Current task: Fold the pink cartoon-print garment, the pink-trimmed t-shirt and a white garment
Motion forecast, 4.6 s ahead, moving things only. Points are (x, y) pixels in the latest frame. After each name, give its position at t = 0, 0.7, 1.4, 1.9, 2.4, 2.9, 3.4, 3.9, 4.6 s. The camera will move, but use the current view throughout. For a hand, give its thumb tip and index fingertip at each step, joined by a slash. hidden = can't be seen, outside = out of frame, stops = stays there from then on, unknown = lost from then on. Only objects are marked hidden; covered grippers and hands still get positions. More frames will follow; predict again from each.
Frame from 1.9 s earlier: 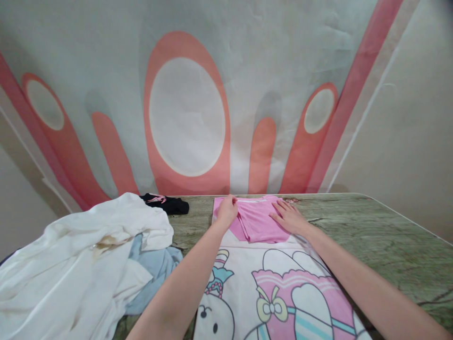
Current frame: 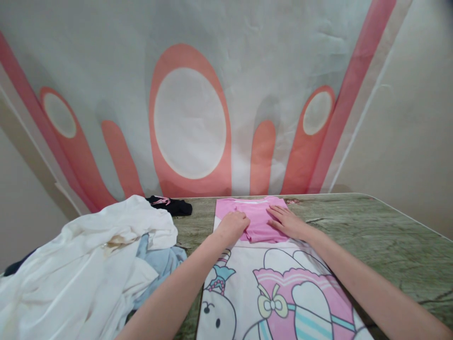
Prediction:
left hand: (244, 225)/(245, 228) (265, 242)/(263, 242) (260, 244)/(258, 243) (266, 257)/(269, 237) (259, 237)/(257, 223) (260, 242)/(252, 224) (254, 241)/(253, 225) (240, 224)/(241, 223) (250, 248)/(248, 242)
right hand: (270, 222)/(266, 210) (277, 238)/(267, 228) (278, 243)/(275, 244) (279, 250)/(270, 233) (275, 242)/(266, 224) (246, 216)/(239, 208) (258, 213)/(254, 204) (259, 236)/(255, 234) (257, 224)/(259, 226)

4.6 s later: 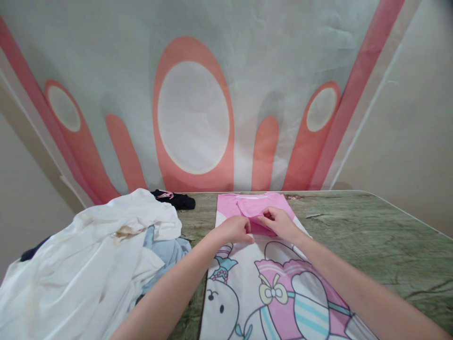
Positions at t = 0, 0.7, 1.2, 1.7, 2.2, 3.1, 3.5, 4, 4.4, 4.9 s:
left hand: (253, 240)/(250, 234) (248, 229)/(244, 232) (244, 206)/(243, 205) (243, 199)/(243, 197) (246, 201)/(247, 195) (258, 221)/(255, 209) (260, 250)/(267, 236) (255, 255)/(259, 235) (249, 243)/(252, 226) (239, 238)/(237, 221)
right hand: (259, 218)/(261, 219) (261, 229)/(255, 231) (258, 234)/(255, 233) (255, 231)/(251, 231) (261, 232)/(249, 236) (275, 208)/(277, 199) (274, 245)/(265, 224) (281, 243)/(274, 222) (272, 214)/(273, 202) (270, 211)/(270, 200)

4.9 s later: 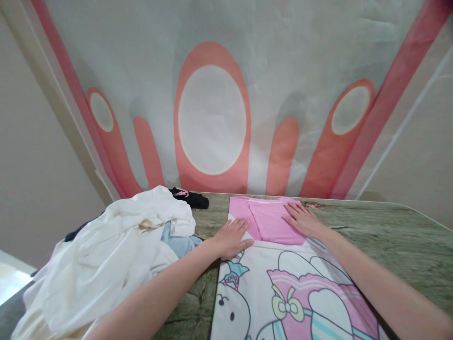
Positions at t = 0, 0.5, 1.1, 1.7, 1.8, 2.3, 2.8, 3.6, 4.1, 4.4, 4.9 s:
pink and white cartoon-print shirt: (277, 259) (280, 262) (280, 262) (282, 262) (280, 262) (285, 226) (269, 212) (271, 221) (276, 224) stops
left hand: (252, 242)/(250, 224) (225, 303)/(236, 262) (209, 310)/(231, 311) (210, 334)/outside (213, 322)/(228, 319) (226, 206)/(222, 208) (237, 185)/(237, 187) (237, 213)/(239, 206) (235, 218)/(236, 208) (238, 241)/(233, 218) (225, 242)/(232, 222)
right hand: (285, 217)/(286, 205) (342, 267)/(329, 246) outside/(373, 325) outside/(366, 330) (395, 333)/(368, 314) (351, 218)/(342, 213) (301, 189)/(298, 191) (301, 207)/(300, 200) (313, 217)/(313, 212) (317, 229)/(318, 219) (321, 230)/(320, 224)

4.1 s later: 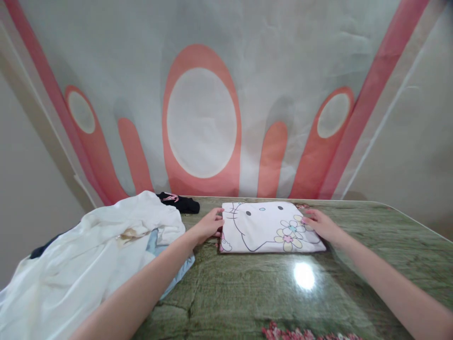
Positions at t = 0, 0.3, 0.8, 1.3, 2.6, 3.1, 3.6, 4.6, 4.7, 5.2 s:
left hand: (227, 223)/(227, 213) (230, 247)/(225, 223) (216, 249)/(223, 228) (284, 284)/(279, 251) (258, 263)/(261, 242) (263, 237)/(261, 223) unknown
right hand: (303, 218)/(303, 214) (307, 230)/(308, 221) (311, 232)/(310, 226) (287, 273)/(275, 243) (306, 278)/(299, 245) (320, 231)/(312, 217) (289, 211)/(289, 205) (308, 234)/(298, 232) (314, 240)/(302, 238) (317, 266)/(303, 260)

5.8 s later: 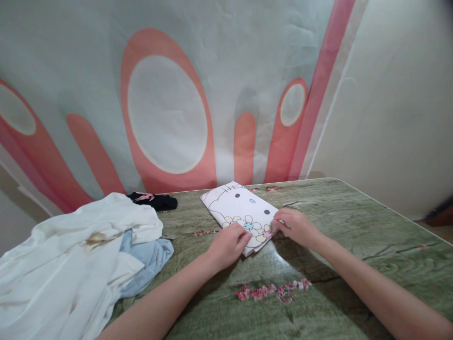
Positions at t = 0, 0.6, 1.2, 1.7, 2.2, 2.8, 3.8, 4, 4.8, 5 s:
pink and white cartoon-print shirt: (242, 214) (244, 217) (244, 214) (242, 206) (240, 198) (250, 244) (244, 235) stops
left hand: (250, 235)/(248, 242) (232, 221)/(225, 218) (216, 203)/(215, 190) (216, 197)/(213, 191) (213, 187)/(213, 187) (200, 296)/(206, 293) (216, 211)/(216, 201) (220, 217)/(219, 215) (202, 226)/(198, 222) (204, 228)/(199, 225)
right hand: (276, 222)/(275, 225) (275, 211)/(280, 209) (265, 194)/(263, 191) (262, 185)/(259, 182) (277, 176)/(272, 171) (338, 297)/(320, 293) (257, 197)/(257, 190) (276, 201)/(280, 204) (282, 215)/(284, 220) (279, 220)/(280, 216)

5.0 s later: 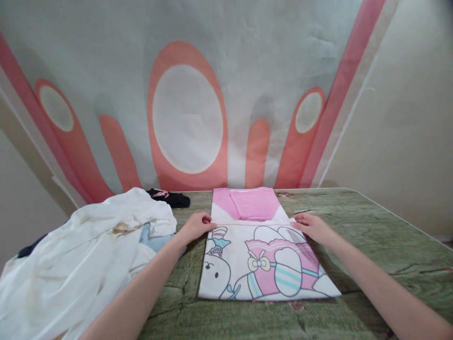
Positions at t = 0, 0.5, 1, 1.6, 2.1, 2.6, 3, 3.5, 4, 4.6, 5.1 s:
pink and white cartoon-print shirt: (256, 238) (255, 234) (254, 232) (252, 234) (238, 226) (282, 259) (275, 261) (263, 258) stops
left hand: (217, 226)/(212, 224) (218, 223)/(215, 221) (229, 224)/(226, 216) (233, 238)/(233, 235) (220, 215)/(223, 216) outside (247, 229)/(242, 211) (235, 216)/(233, 203) (267, 217)/(267, 219) (264, 215)/(267, 215) (262, 216)/(266, 216)
right hand: (292, 225)/(292, 221) (290, 220)/(290, 216) (280, 223)/(281, 214) (274, 216)/(269, 208) (260, 201)/(254, 196) unknown

